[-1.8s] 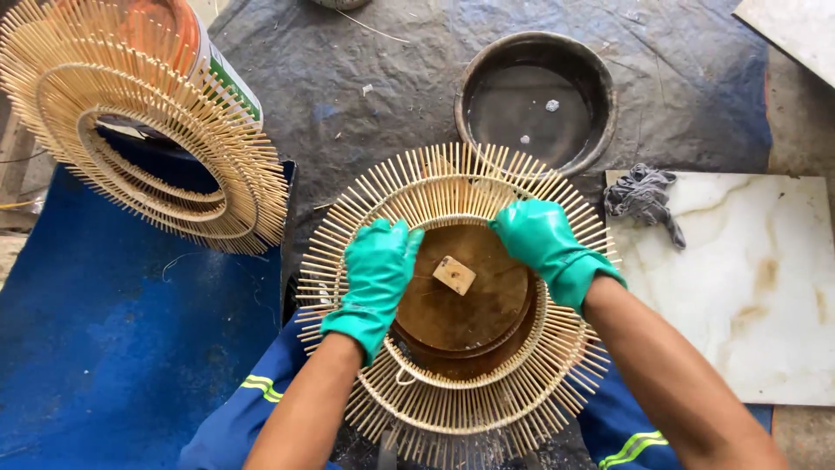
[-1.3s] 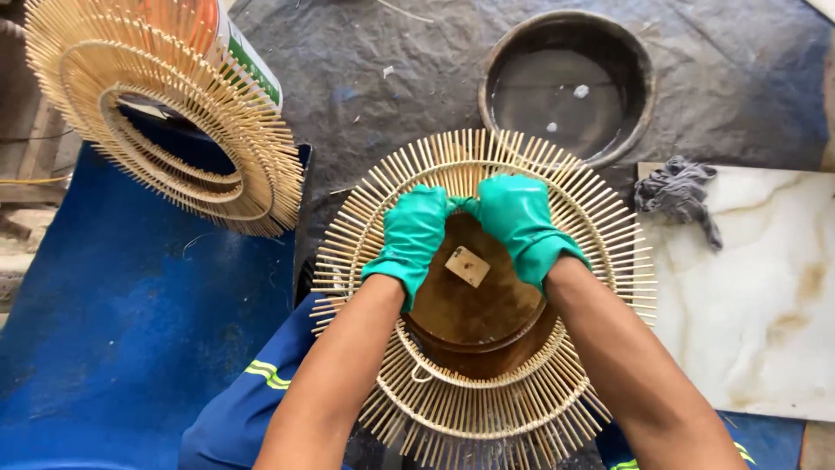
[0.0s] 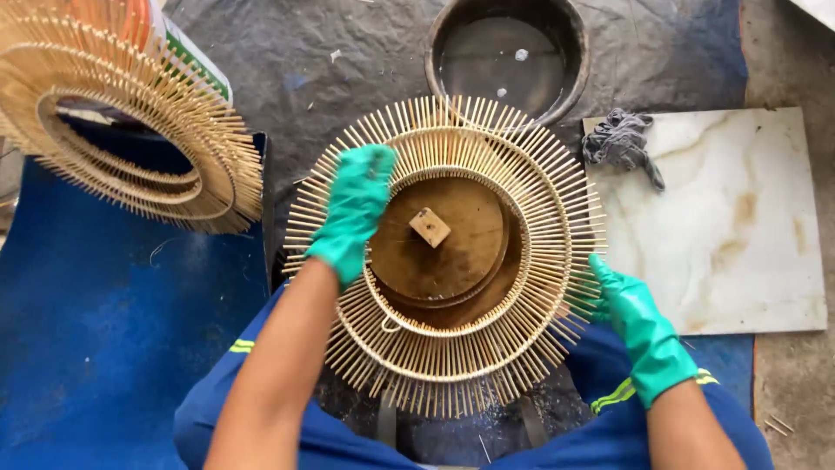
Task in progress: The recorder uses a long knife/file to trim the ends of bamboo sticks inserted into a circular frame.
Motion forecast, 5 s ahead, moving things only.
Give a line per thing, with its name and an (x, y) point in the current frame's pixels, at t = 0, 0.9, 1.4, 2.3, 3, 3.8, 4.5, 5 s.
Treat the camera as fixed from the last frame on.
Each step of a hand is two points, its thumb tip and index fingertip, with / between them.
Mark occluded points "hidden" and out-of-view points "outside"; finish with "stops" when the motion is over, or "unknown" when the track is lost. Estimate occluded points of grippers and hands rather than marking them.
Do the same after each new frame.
round bamboo sunburst frame: (446, 253) (434, 238) (455, 244) (487, 303) (487, 303) (452, 221) stops
wooden turntable disc with center block: (434, 238) (434, 238) (446, 238) (480, 288) (480, 288) (457, 224) stops
long dark knife: hidden hidden hidden outside (754, 329) (678, 247) (660, 249) (653, 251)
thin bamboo measuring stick: hidden hidden hidden outside (566, 363) (652, 264) (636, 262) (631, 265)
left hand: (391, 157)/(381, 152) (307, 250)/(284, 242) (458, 303)/(418, 238) (456, 321)/(431, 288) (452, 346)/(473, 338) (478, 271)/(422, 201) (471, 270)/(426, 189) (467, 277)/(433, 188)
right hand: (597, 261)/(597, 270) (563, 231)/(567, 230) (806, 330)/(805, 318) outside (705, 378)/(717, 347) (661, 263)/(666, 266) (645, 260)/(646, 264) (636, 264)/(640, 269)

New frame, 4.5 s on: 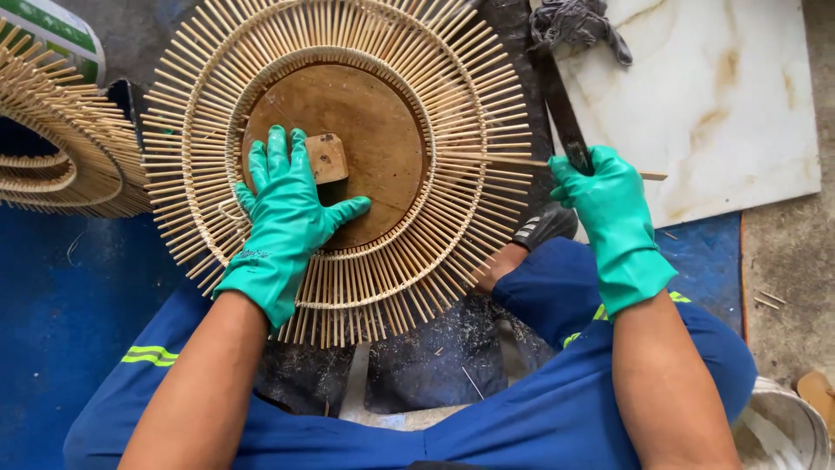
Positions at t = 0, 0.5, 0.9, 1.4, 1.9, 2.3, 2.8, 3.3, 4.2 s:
round bamboo sunburst frame: (335, 157) (335, 159) (339, 161) (336, 161) (337, 164) (336, 176) (331, 166) (332, 173) (329, 154)
wooden turntable disc with center block: (335, 157) (334, 160) (337, 161) (335, 167) (336, 168) (331, 177) (326, 169) (329, 170) (328, 157)
long dark knife: (573, 144) (568, 148) (574, 155) (525, 343) (506, 357) (510, 363) (488, 384) (519, 367) (565, 160)
thin bamboo measuring stick: (551, 164) (548, 170) (554, 175) (485, 272) (503, 293) (529, 312) (538, 322) (538, 339) (544, 176)
left hand: (367, 212)/(292, 131) (363, 221)/(299, 128) (362, 223)/(300, 129) (365, 211)/(304, 135) (365, 212)/(311, 132) (362, 217)/(312, 136) (369, 212)/(305, 141) (360, 210)/(298, 143) (350, 205)/(311, 126)
right hand: (557, 160)/(562, 164) (551, 167)/(559, 172) (557, 166)/(562, 171) (512, 295)/(485, 304) (504, 301)/(472, 294) (492, 306)/(460, 303) (491, 330)/(454, 318) (510, 322)/(473, 318) (537, 169)/(558, 178)

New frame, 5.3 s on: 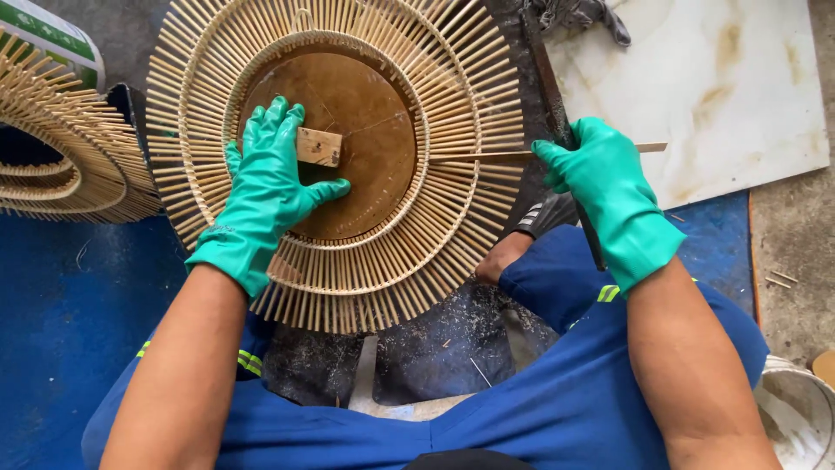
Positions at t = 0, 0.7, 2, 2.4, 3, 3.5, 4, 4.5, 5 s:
long dark knife: (566, 141) (560, 121) (621, 252) (653, 128) (589, 116) (646, 174) (645, 200) (661, 122) (595, 118)
thin bamboo measuring stick: (545, 153) (543, 146) (492, 229) (567, 151) (546, 153) (503, 176) (514, 186) (586, 149) (552, 152)
left hand: (346, 194)/(294, 107) (347, 201)/(292, 119) (358, 205)/(297, 122) (364, 200)/(306, 129) (383, 166)/(315, 110) (433, 178)/(405, 137) (432, 180)/(410, 141) (416, 222)/(401, 182) (410, 223)/(356, 167)
right hand: (537, 146)/(557, 154) (537, 139)/(558, 144) (508, 222)/(502, 206) (566, 141)/(566, 135) (538, 148)/(552, 158) (518, 163)/(517, 157) (521, 179)/(523, 169) (580, 137)/(589, 145) (544, 143)/(562, 152)

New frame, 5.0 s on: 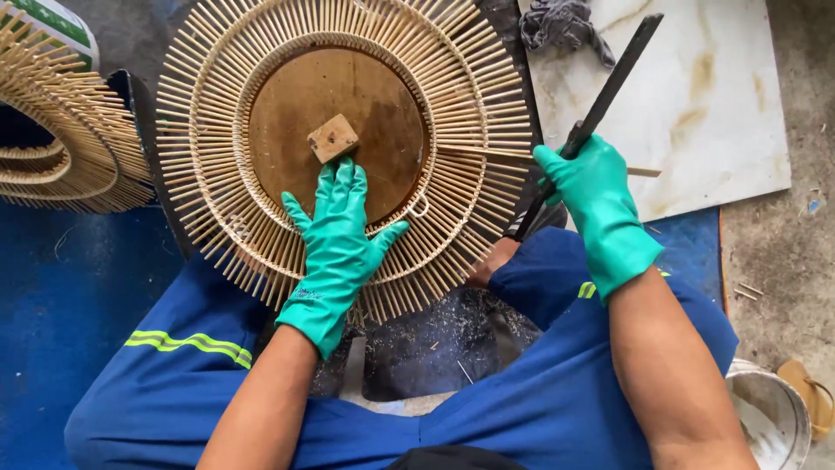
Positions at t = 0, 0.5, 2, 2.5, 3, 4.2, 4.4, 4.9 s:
round bamboo sunburst frame: (342, 141) (346, 145) (352, 170) (358, 138) (352, 140) (350, 128) stops
wooden turntable disc with center block: (337, 137) (338, 142) (345, 158) (350, 133) (345, 136) (346, 127) (342, 130) (346, 134)
long dark knife: (587, 128) (629, 130) (584, 241) (582, 144) (593, 141) (607, 190) (599, 193) (631, 148)
thin bamboo measuring stick: (545, 159) (565, 148) (528, 223) (550, 166) (562, 167) (498, 195) (491, 209) (507, 182)
left hand: (406, 224)/(354, 166) (385, 244)/(349, 173) (359, 254)/(346, 195) (349, 217)/(326, 169) (338, 215)/(313, 159) (420, 203)/(402, 163) (417, 205)/(401, 163) (410, 215)/(399, 173)
right hand: (538, 150)/(556, 160) (578, 138)/(577, 155) (561, 225)/(549, 232) (541, 158)/(563, 170) (550, 159)/(573, 170) (528, 176)/(528, 160) (507, 192)/(510, 175) (536, 162)/(535, 152)

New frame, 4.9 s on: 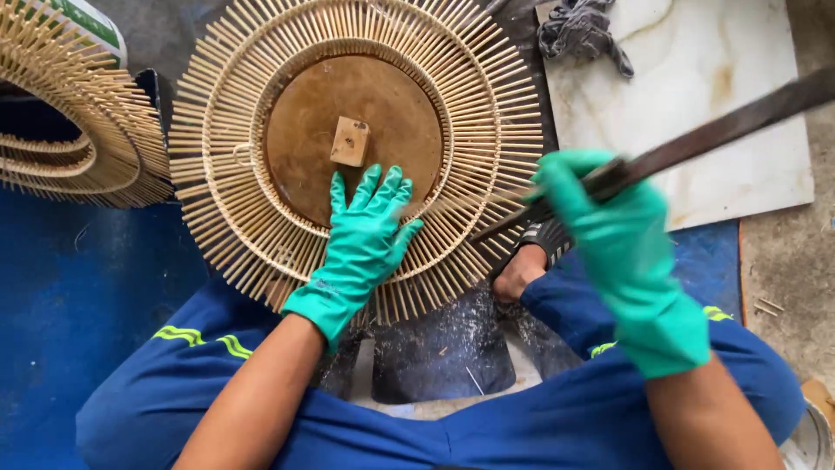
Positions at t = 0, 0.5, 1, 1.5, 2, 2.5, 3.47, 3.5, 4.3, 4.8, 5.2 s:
round bamboo sunburst frame: (355, 141) (359, 124) (353, 129) (350, 130) (355, 133) (351, 135) (353, 141) (352, 140) (350, 135) (352, 129) (351, 147)
wooden turntable disc with center block: (354, 141) (358, 124) (351, 133) (349, 131) (353, 136) (347, 135) (347, 141) (346, 140) (345, 133) (348, 128) (347, 143)
long dark knife: (646, 166) (599, 143) (624, 122) (589, 142) (618, 129) (592, 134) (591, 142) (587, 140) (649, 147) (658, 151) (653, 128)
thin bamboo measuring stick: (515, 196) (561, 166) (584, 149) (556, 167) (582, 152) (561, 156) (561, 166) (559, 166) (540, 148) (534, 164) (595, 153)
left hand: (416, 224)/(406, 181) (404, 223)/(387, 180) (369, 228)/(363, 195) (384, 210)/(315, 143) (372, 217)/(315, 142) (368, 209)/(311, 137) (342, 208)/(314, 134) (341, 208)/(313, 134) (447, 165)/(434, 122) (446, 174)/(441, 133) (431, 203)/(433, 161)
right hand: (546, 177)/(545, 166) (558, 153)/(569, 163) (575, 137)/(590, 147) (548, 159)/(565, 167) (570, 141)/(587, 152) (552, 148)/(572, 155) (549, 158)/(567, 162) (548, 158)/(567, 163) (554, 137)/(558, 127) (545, 154)/(544, 146) (586, 140)/(596, 145)

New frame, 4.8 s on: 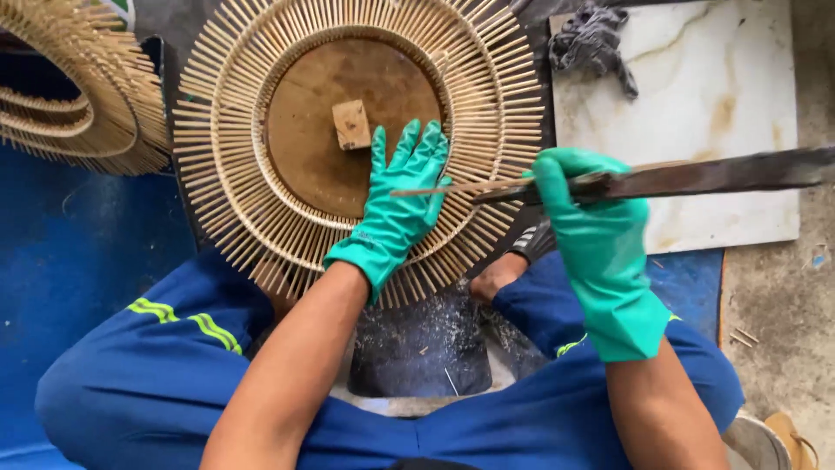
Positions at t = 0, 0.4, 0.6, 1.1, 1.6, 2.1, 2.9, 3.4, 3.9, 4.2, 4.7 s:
round bamboo sunburst frame: (356, 128) (353, 146) (354, 141) (356, 131) (359, 124) (359, 134) (364, 138) (373, 128) (364, 135) (361, 145) (366, 138)
long dark knife: (652, 181) (648, 158) (611, 161) (593, 160) (616, 193) (546, 319) (606, 213) (601, 150) (557, 300) (551, 295) (552, 286)
thin bamboo measuring stick: (532, 181) (591, 177) (569, 181) (553, 179) (575, 165) (547, 250) (558, 198) (572, 164) (542, 263) stops
left hand: (445, 182)/(444, 141) (427, 209)/(433, 168) (418, 214)/(431, 178) (405, 216)/(425, 189) (436, 194)/(439, 159) (431, 201)/(438, 167) (420, 218)/(434, 188) (414, 224)/(423, 195) (406, 227)/(419, 199) (401, 228)/(418, 198) (383, 234)/(409, 208)
right hand: (543, 173)/(543, 165) (584, 163)/(593, 169) (562, 170)/(569, 180) (549, 169)/(559, 175) (593, 171)/(596, 167) (544, 254)/(515, 243) (588, 185)/(609, 158) (561, 158)/(632, 119) (542, 240)/(517, 229) (544, 237)/(521, 222) (555, 232)/(534, 253)

